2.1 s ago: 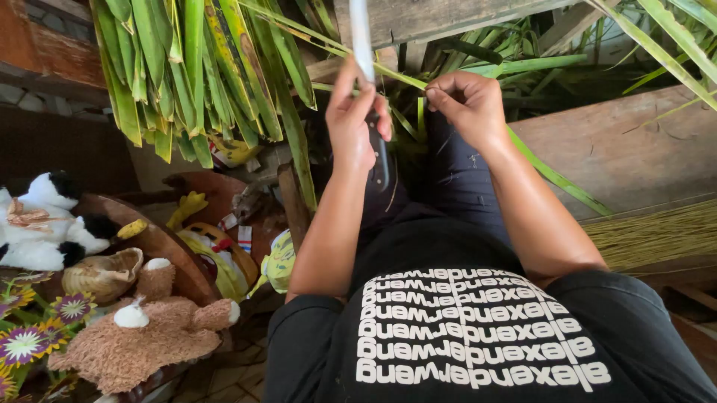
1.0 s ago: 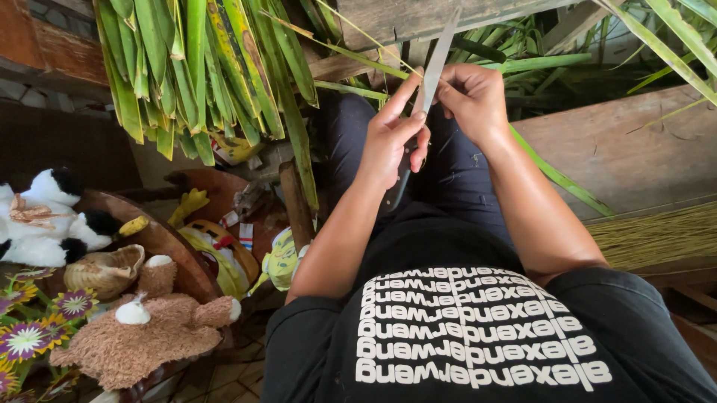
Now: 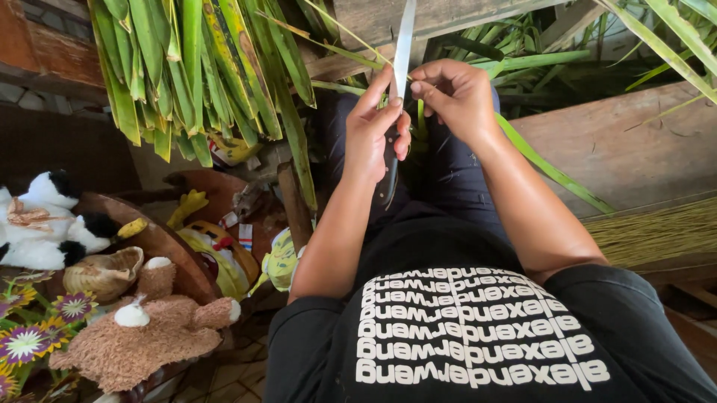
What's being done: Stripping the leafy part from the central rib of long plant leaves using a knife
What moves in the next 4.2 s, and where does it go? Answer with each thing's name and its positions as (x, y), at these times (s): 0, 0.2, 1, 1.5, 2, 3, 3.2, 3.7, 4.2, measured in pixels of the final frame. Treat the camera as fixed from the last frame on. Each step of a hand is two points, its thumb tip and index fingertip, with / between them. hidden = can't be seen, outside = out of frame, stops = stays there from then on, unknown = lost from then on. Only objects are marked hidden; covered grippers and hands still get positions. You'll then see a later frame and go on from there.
knife with black handle: (397, 98) (404, 101) (403, 99) (369, 84) (405, 105) (392, 96) (362, 84) (390, 90) (360, 80)
long leaf with thin central rib: (383, 58) (385, 57) (382, 56) (378, 64) (383, 60) (370, 52) (375, 61) (375, 52) (377, 52)
left hand: (401, 100)/(390, 64) (408, 105)/(395, 66) (408, 106)/(394, 65) (375, 86)/(364, 54) (411, 108)/(400, 70) (398, 102)/(384, 63) (369, 90)/(348, 53) (394, 95)/(382, 58) (365, 84)/(340, 48)
right hand: (413, 87)/(413, 80) (413, 81)/(417, 83) (418, 85)/(417, 89) (421, 87)/(423, 96) (421, 84)/(422, 90) (422, 88)/(426, 99) (427, 87)/(426, 92) (429, 79)/(423, 78) (434, 80)/(428, 77)

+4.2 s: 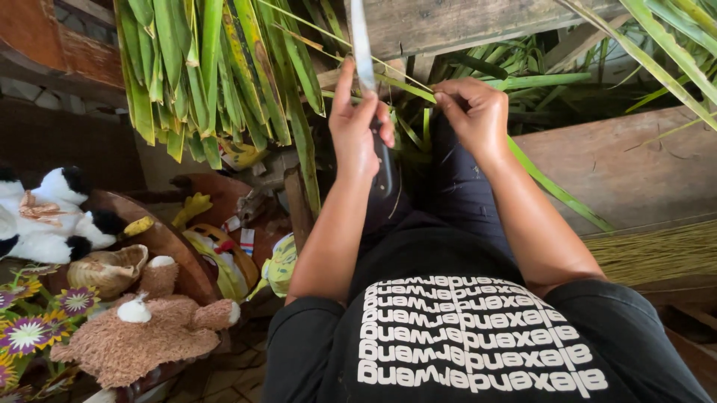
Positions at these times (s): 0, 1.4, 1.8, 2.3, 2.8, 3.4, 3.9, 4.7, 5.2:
knife with black handle: (370, 92) (413, 112) (416, 115) (402, 110) (421, 118) (423, 121) (381, 100) (422, 122) (411, 115)
long leaf with thin central rib: (387, 66) (398, 69) (397, 69) (388, 70) (402, 70) (401, 73) (390, 76) (397, 77) (394, 81)
left hand: (374, 95)/(351, 61) (419, 119)/(407, 78) (421, 121)/(411, 84) (406, 113)/(395, 77) (424, 127)/(416, 88) (426, 129)/(419, 90) (386, 104)/(372, 66) (427, 127)/(421, 91) (414, 120)/(409, 89)
right hand: (440, 94)/(434, 91) (435, 99)/(439, 108) (437, 99)/(437, 105) (436, 102)/(435, 107) (433, 96)/(435, 112) (435, 101)/(434, 112) (432, 101)/(433, 109) (433, 99)/(433, 111) (424, 108)/(424, 111)

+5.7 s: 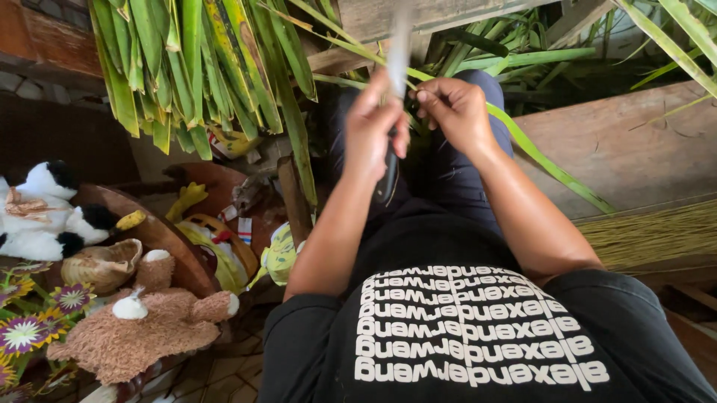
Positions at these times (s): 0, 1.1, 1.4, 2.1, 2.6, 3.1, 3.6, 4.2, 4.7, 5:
knife with black handle: (394, 96) (413, 97) (396, 91) (411, 104) (394, 93) (407, 101) (385, 87) (404, 96) (400, 95) (385, 90)
long leaf with thin central rib: (383, 64) (391, 55) (383, 53) (407, 55) (389, 50) (391, 54) (376, 59) (384, 59) (383, 57) (374, 50)
left hand: (400, 103)/(388, 68) (414, 105)/(404, 68) (398, 96)/(388, 59) (413, 109)/(406, 63) (401, 99)/(390, 57) (410, 107)/(400, 69) (391, 93)/(383, 59) (409, 101)/(401, 60) (405, 97)/(398, 61) (389, 90)/(372, 49)
right hand: (419, 92)/(416, 99) (426, 84)/(422, 89) (425, 84)/(420, 94) (428, 75)/(422, 84) (425, 81)/(417, 91) (424, 86)/(420, 97) (421, 90)/(414, 98) (419, 84)/(417, 94) (425, 84)/(422, 93) (425, 84)/(419, 84)

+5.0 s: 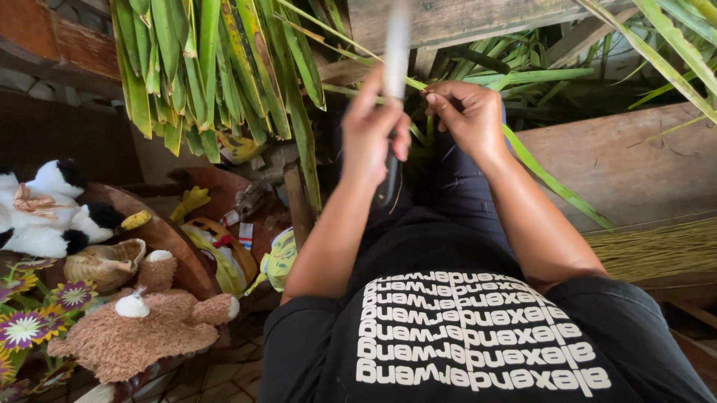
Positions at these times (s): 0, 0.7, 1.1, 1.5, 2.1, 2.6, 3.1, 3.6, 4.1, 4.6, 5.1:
knife with black handle: (393, 101) (399, 99) (360, 83) (385, 91) (423, 113) (391, 95) (402, 101) (409, 106) (419, 111) (412, 107) (412, 108)
long leaf with thin central rib: (383, 63) (386, 68) (376, 66) (397, 83) (407, 71) (394, 71) (407, 83) (405, 74) stops
left hand: (397, 101)/(381, 62) (404, 104)/(393, 69) (366, 86)/(354, 55) (389, 95)/(378, 61) (428, 117)/(424, 80) (400, 99)/(399, 87) (407, 102)/(400, 64) (416, 114)/(413, 72) (423, 120)/(420, 80) (415, 113)/(421, 87) (416, 115)/(407, 75)
right hand: (431, 96)/(425, 97) (430, 96)/(428, 96) (432, 97)/(429, 96) (426, 114)/(423, 108) (441, 101)/(439, 113) (433, 100)/(433, 101) (446, 87)/(424, 95) (424, 107)/(424, 112) (433, 102)/(434, 106) (437, 101)/(438, 110) (438, 95)/(436, 93)

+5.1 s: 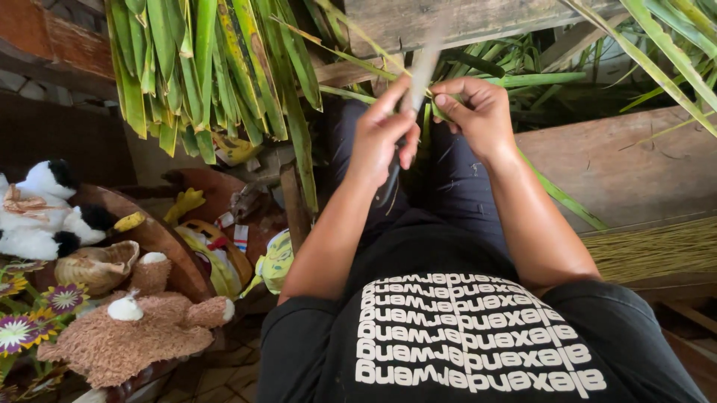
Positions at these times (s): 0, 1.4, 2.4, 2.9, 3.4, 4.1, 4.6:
long leaf with thin central rib: (403, 73) (413, 70) (414, 85) stops
left hand: (413, 114)/(405, 75) (415, 112)/(413, 70) (420, 116)/(415, 83) (418, 115)/(408, 83) (419, 118)/(410, 84) (426, 121)/(416, 88) (413, 105)/(403, 79)
right hand: (436, 95)/(434, 93) (442, 98)/(437, 93) (435, 106)/(429, 95) (421, 113)/(416, 106) (427, 115)/(422, 111) (433, 107)/(427, 103) (431, 106)/(427, 104)

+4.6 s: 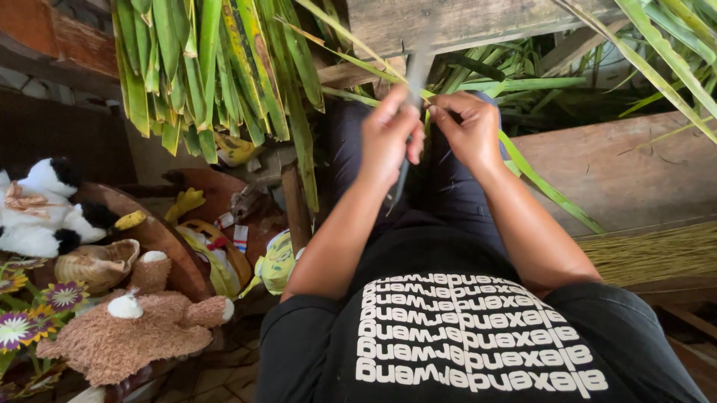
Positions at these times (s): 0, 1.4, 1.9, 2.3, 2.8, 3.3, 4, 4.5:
knife with black handle: (411, 110) (394, 98) (384, 96) (397, 103) (395, 100) (409, 110) (398, 105) (380, 99)
long leaf with thin central rib: (412, 88) (422, 94) (424, 101) (428, 101) (434, 106) (436, 110) (434, 106) (439, 109)
left hand: (415, 109)/(406, 83) (401, 101)/(384, 68) (388, 98)/(374, 68) (401, 106)/(389, 76) (400, 105)/(386, 73) (413, 115)/(402, 82) (400, 112)/(386, 80) (380, 104)/(366, 72)

